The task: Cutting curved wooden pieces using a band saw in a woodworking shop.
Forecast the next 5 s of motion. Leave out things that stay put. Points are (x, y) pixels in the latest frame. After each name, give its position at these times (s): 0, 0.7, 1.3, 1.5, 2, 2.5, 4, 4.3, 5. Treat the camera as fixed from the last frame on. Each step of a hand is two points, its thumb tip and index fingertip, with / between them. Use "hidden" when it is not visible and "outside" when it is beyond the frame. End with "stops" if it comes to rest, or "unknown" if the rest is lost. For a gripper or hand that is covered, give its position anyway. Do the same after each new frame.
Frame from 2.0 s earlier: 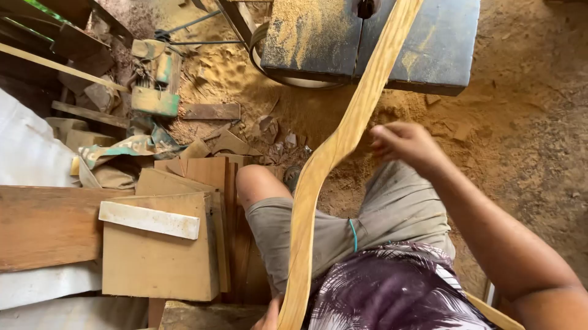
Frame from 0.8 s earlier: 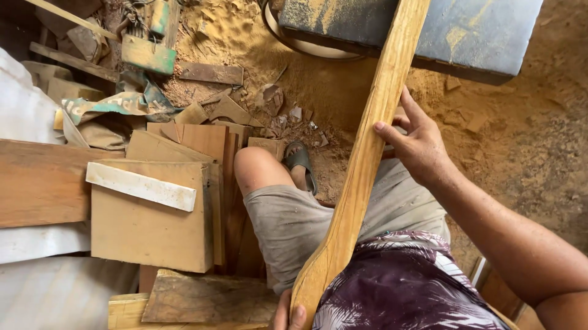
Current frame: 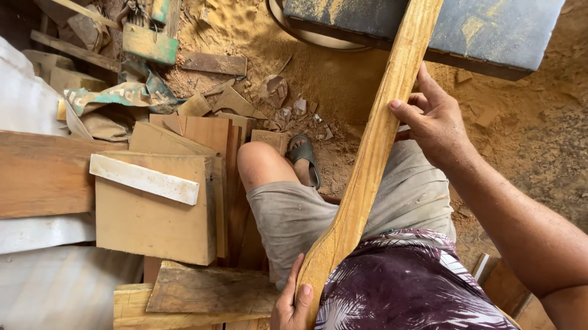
long curved wooden plank: (367, 174) (362, 176) (355, 171) (355, 171) (354, 164) (343, 164) (332, 159) (332, 155) (341, 148)
left hand: (304, 284)/(299, 256) (301, 285)/(296, 259) (283, 280)/(279, 256) (283, 280)/(280, 255) (271, 270)/(271, 247) (270, 263)/(268, 238) (265, 275)/(251, 232) (265, 272)/(251, 230) (277, 264)/(261, 230)
right hand: (394, 103)/(420, 58) (388, 102)/(414, 58) (384, 105)/(415, 67) (382, 105)/(411, 65) (415, 74)/(429, 51) (423, 33)/(438, 3) (415, 31)/(435, 1) (418, 27)/outside (423, 22)/outside

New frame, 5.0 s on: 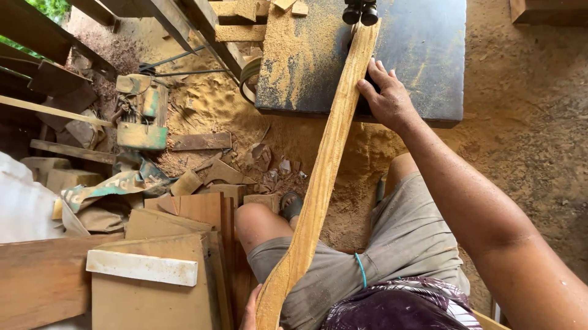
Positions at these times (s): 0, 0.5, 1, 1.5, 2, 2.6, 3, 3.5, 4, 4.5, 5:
left hand: (279, 321)/(257, 286) (275, 311)/(259, 281) (279, 315)/(257, 279) (259, 290)/(270, 283) (269, 311)/(257, 281) (276, 313)/(255, 272) (275, 310)/(257, 267) (275, 305)/(256, 260) (276, 303)/(258, 257) (276, 298)/(258, 252) (276, 295)/(258, 248)
right hand: (360, 82)/(368, 58) (363, 83)/(373, 58) (364, 76)/(373, 53) (363, 90)/(376, 66) (362, 82)/(373, 58) (363, 76)/(374, 54) (345, 127)/(365, 97) (344, 124)/(362, 95) (344, 122)/(361, 93) (346, 118)/(363, 91) (347, 116)/(366, 88)

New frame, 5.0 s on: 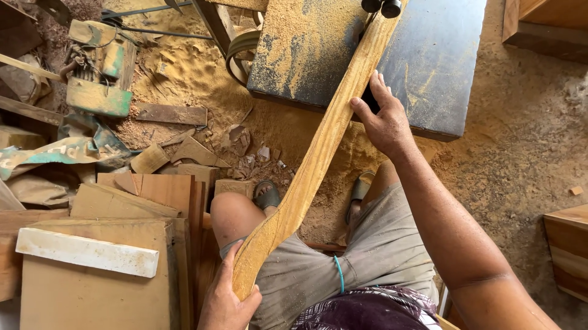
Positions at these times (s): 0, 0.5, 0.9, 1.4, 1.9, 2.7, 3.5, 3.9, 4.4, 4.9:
long curved wooden plank: (311, 174) (309, 176) (310, 178) (310, 173) (312, 164) (313, 159) (315, 152) (319, 151) (323, 145) (324, 143)
left hand: (254, 288)/(237, 236) (254, 289)/(236, 239) (258, 286)/(239, 236) (260, 280)/(240, 229) (261, 274)/(242, 222) (261, 271)/(241, 219) (261, 260)/(243, 208) (267, 255)/(249, 202) (271, 249)/(253, 197) (274, 244)/(256, 192)
right hand: (353, 100)/(376, 71) (353, 101)/(377, 72) (353, 98)/(375, 68) (357, 93)/(376, 66) (358, 87)/(379, 60) (360, 85)/(381, 59) (363, 75)/(384, 49) (368, 71)/(389, 45) (370, 66)/(390, 42) (372, 60)/(391, 36)

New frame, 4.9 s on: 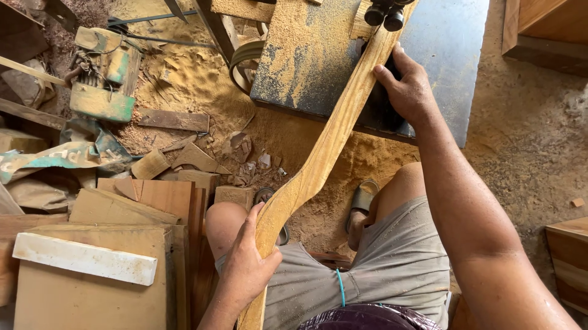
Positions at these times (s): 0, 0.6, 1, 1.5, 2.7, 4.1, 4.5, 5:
long curved wooden plank: (327, 149) (324, 153) (323, 154) (324, 148) (333, 137) (336, 130) (329, 135) (328, 136)
left hand: (276, 251)/(257, 199) (271, 255)/(253, 202) (271, 252)/(253, 199) (273, 245)/(254, 192) (289, 223)/(270, 173) (297, 214)/(271, 164) (280, 287)/(249, 235) (283, 289)/(251, 235)
right hand: (377, 66)/(397, 42) (346, 129)/(373, 93) (346, 125)/(371, 89) (348, 118)/(374, 86) (362, 96)/(383, 63) (367, 82)/(388, 52) (361, 90)/(379, 61) (360, 87)/(380, 56)

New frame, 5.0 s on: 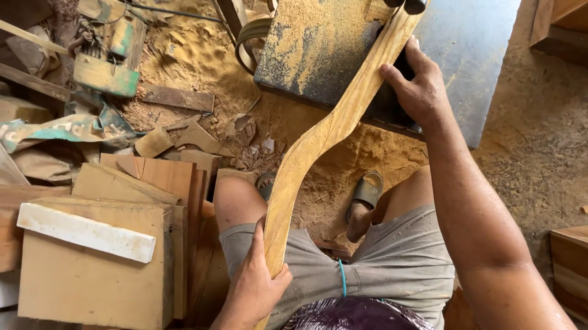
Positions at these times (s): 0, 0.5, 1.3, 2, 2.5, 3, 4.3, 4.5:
long curved wooden plank: (344, 117) (345, 112) (347, 110) (345, 108) (344, 106) (344, 103) (351, 87) (351, 85)
left hand: (286, 267)/(257, 212) (290, 261)/(262, 205) (295, 253)/(265, 198) (296, 246)/(266, 192) (300, 240)/(271, 187) (303, 236)/(274, 183) (311, 216)/(283, 164) (314, 213)/(284, 163)
right hand: (382, 67)/(406, 34) (386, 58)/(406, 24) (388, 55)/(405, 24) (356, 108)/(391, 73) (359, 100)/(393, 68) (362, 94)/(394, 62) (373, 76)/(403, 45) (374, 72)/(402, 40)

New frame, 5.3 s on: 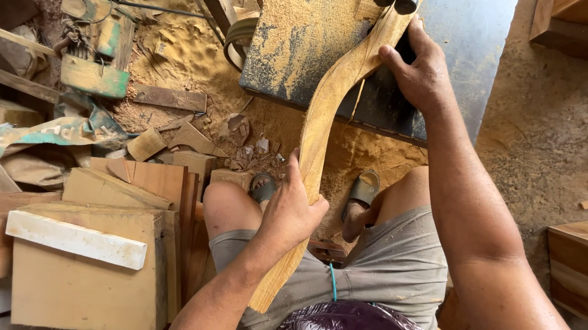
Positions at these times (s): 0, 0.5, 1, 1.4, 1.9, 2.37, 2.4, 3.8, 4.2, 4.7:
long curved wooden plank: (354, 68) (348, 72) (348, 70) (350, 69) (354, 75) (357, 80) (357, 80) (370, 83) stops
left hand: (320, 198)/(289, 146) (319, 205)/(286, 151) (327, 198)/(294, 144) (346, 191)/(305, 141) (362, 257)/(319, 188) (382, 250)/(335, 184) (384, 250)/(338, 184) (409, 242)/(358, 176) (406, 240)/(356, 173) (398, 241)/(351, 173)
right hand: (382, 49)/(403, 16) (374, 59)/(408, 13) (380, 49)/(401, 10) (382, 45)/(399, 4) (353, 91)/(399, 45) (360, 87)/(398, 40) (361, 87)/(398, 40) (375, 104)/(385, 68) (376, 96)/(387, 62) (380, 92)/(391, 58)

